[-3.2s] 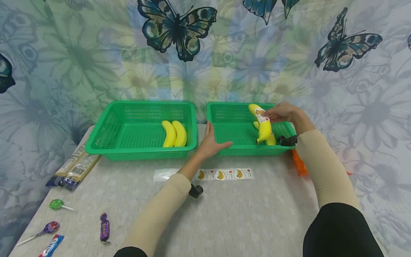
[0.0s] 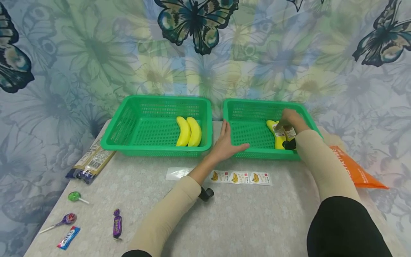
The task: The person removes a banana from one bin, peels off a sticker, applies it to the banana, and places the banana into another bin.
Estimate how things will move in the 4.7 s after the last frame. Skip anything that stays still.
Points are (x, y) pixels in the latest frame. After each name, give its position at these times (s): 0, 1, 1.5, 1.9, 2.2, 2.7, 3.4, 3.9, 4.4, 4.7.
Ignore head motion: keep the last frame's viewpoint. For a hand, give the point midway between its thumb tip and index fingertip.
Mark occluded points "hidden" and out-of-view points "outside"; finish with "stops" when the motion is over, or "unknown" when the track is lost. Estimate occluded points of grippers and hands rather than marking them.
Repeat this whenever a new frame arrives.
left hand: (232, 132) (232, 131) (228, 140) (196, 141) (157, 136) (116, 131) (112, 130) stops
right hand: (273, 129) (273, 125) (268, 129) (257, 137) (250, 142) (241, 149) (229, 155) (218, 153) (192, 136) (182, 124)

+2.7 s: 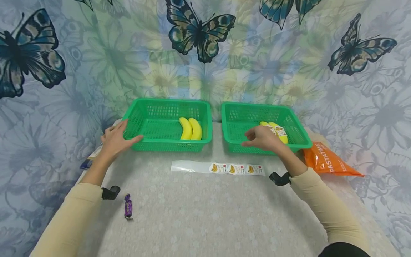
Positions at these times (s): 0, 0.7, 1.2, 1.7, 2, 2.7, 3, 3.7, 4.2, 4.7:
right hand: (238, 141) (227, 146) (219, 144) (197, 130) (187, 121) (177, 115) (176, 116) (179, 124) (178, 129) (177, 128)

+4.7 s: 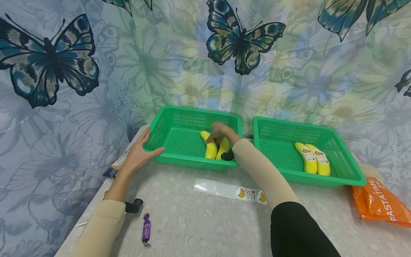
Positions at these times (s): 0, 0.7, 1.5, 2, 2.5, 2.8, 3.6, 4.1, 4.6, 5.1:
yellow banana: (211, 145) (213, 141) (220, 136) (229, 137) (242, 151) (249, 166) (257, 219) (259, 233) stops
right hand: (204, 140) (206, 135) (213, 128) (222, 130) (234, 144) (240, 158) (247, 203) (250, 218) stops

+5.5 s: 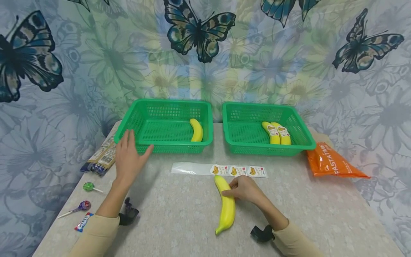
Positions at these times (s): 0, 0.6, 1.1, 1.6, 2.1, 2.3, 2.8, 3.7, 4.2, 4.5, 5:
left hand: (138, 137) (198, 167) (205, 176) (204, 178) unknown
right hand: (220, 192) (220, 192) (220, 192) (220, 193) (221, 190) (223, 185) (219, 169) (210, 169) (210, 167) stops

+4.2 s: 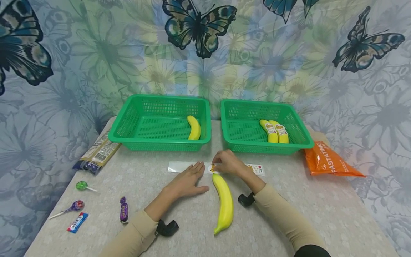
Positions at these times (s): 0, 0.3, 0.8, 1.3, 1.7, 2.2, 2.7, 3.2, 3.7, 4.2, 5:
white sticker with banana picture: (216, 168) (216, 168) (217, 169) (221, 167) (226, 165) (227, 165) (229, 165) (233, 168) (232, 175) (227, 186) (227, 193)
right hand: (208, 166) (207, 166) (210, 164) (215, 163) (221, 159) (222, 160) (226, 159) (230, 163) (229, 169) (224, 180) (222, 187)

